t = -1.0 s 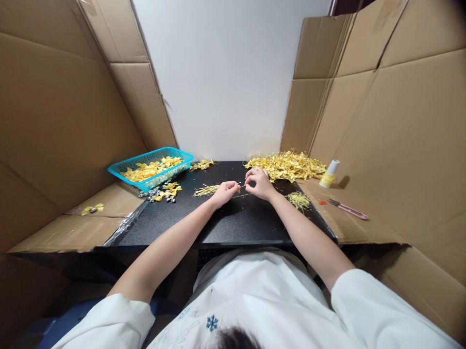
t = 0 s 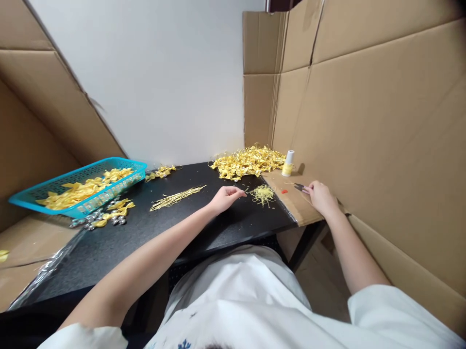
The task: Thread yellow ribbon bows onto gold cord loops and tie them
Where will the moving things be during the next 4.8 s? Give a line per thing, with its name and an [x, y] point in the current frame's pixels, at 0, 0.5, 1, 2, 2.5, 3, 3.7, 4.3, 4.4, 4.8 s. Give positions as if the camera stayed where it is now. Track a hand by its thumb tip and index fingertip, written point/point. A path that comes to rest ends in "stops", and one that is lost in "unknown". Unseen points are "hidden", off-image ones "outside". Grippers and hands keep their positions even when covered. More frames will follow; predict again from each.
gold cord: [244, 191] [226, 196] [228, 196] [231, 194] [217, 187] [223, 194] [228, 213] stops
pink thread snips: [304, 188] [279, 194] [275, 191] [307, 185] [308, 194] stops
yellow ribbon bow: hidden hidden hidden hidden hidden hidden hidden hidden [133, 185] [202, 177]
left hand: [245, 192]/[244, 197] [262, 186]/[262, 192] [266, 187]/[265, 193] [249, 172]/[247, 178] [228, 154]/[228, 162] [236, 213]/[237, 217] [139, 207]/[135, 207] [149, 194]/[146, 194] [153, 187]/[152, 191] [203, 170]/[203, 175]
right hand: [306, 188]/[307, 192] [280, 187]/[276, 198] [278, 186]/[274, 201] [303, 186]/[301, 191] [232, 190]/[223, 198] [230, 173]/[231, 171] [226, 173]/[230, 175] [224, 176]/[227, 178] [221, 176]/[225, 179] [212, 179]/[216, 181]

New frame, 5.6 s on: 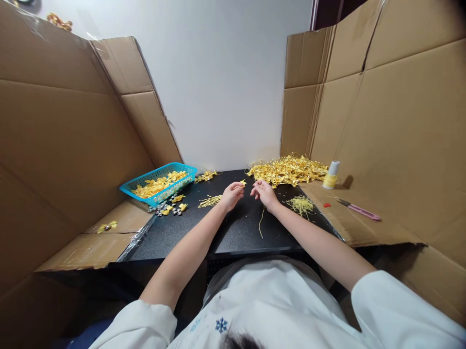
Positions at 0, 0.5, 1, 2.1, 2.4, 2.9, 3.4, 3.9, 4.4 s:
yellow ribbon bow: [242, 183] [246, 186] [243, 189] [243, 189] [243, 189] [243, 192] [245, 192] [249, 191] [247, 188]
right hand: [252, 183]/[255, 186] [251, 186]/[252, 188] [249, 189]/[248, 192] [249, 190]/[247, 193] [249, 190]/[248, 194] [247, 191]/[245, 194] [248, 190]/[246, 191] [249, 190]/[248, 191] [252, 190]/[249, 182]

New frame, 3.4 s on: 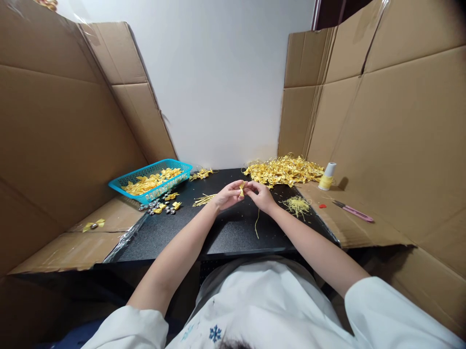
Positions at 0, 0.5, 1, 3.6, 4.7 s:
gold cord: [257, 219] [257, 216] [257, 213] [256, 204] [250, 201]
left hand: [242, 193]/[241, 182] [246, 195]/[247, 183] [246, 192]/[247, 181] [173, 215]/[170, 210] [241, 179]/[238, 176]
right hand: [245, 189]/[243, 190] [246, 190]/[245, 191] [248, 189]/[246, 181] [255, 177]/[257, 177] [246, 186]/[246, 187]

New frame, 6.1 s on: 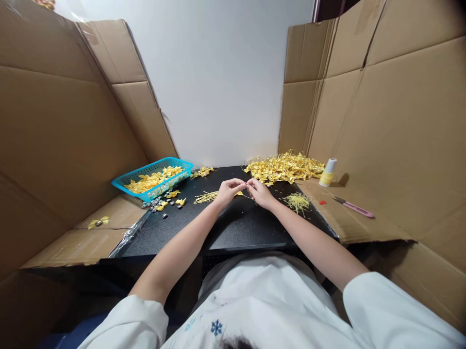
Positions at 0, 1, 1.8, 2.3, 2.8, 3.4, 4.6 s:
gold cord: [249, 198] [244, 193] [239, 207] [243, 202] [244, 199] [244, 194] [252, 202]
small silver bell: [245, 184] [247, 199] [245, 206] [245, 203] [247, 199] [246, 200] [241, 200]
left hand: [247, 186]/[245, 186] [242, 178]/[238, 183] [238, 187]/[237, 188] [237, 187]/[237, 187] [242, 185]/[242, 187] [240, 183]/[242, 186] [244, 191]/[239, 191]
right hand: [246, 185]/[247, 188] [243, 187]/[241, 188] [243, 204]/[245, 202] [238, 192]/[241, 197] [239, 185]/[241, 190] [239, 184]/[242, 186] [245, 186]/[248, 188]

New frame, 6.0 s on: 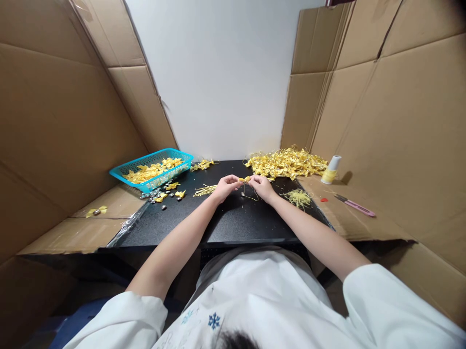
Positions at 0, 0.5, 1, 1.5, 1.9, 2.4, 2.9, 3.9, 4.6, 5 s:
left hand: [245, 183]/[240, 183] [246, 182]/[240, 183] [246, 183]/[240, 185] [245, 184]/[242, 185] [243, 184]/[245, 184] [243, 188]/[246, 190] [244, 190]/[247, 193] [246, 184]/[243, 186] stops
right hand: [248, 182]/[252, 187] [248, 183]/[251, 188] [248, 183]/[252, 188] [248, 183]/[252, 188] [247, 182]/[250, 188] [247, 189]/[245, 191] [247, 190]/[246, 193] [243, 191]/[248, 186] [243, 186]/[248, 190] [246, 182]/[246, 182]

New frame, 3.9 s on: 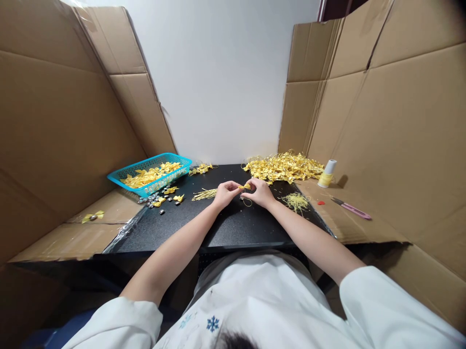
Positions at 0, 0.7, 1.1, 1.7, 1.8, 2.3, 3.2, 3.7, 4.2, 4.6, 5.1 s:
left hand: [245, 188]/[241, 190] [245, 188]/[241, 190] [243, 189]/[242, 190] [244, 187]/[244, 189] [243, 187]/[243, 189] [241, 187]/[242, 188] [240, 190]/[243, 192] [243, 189]/[243, 192] [242, 194]/[246, 200] stops
right hand: [241, 195]/[247, 190] [241, 190]/[246, 194] [244, 186]/[245, 186] [245, 178]/[244, 181] [245, 178]/[244, 181] [244, 184]/[244, 185] [243, 185]/[244, 185] [243, 185]/[243, 185] [243, 192]/[244, 192] stops

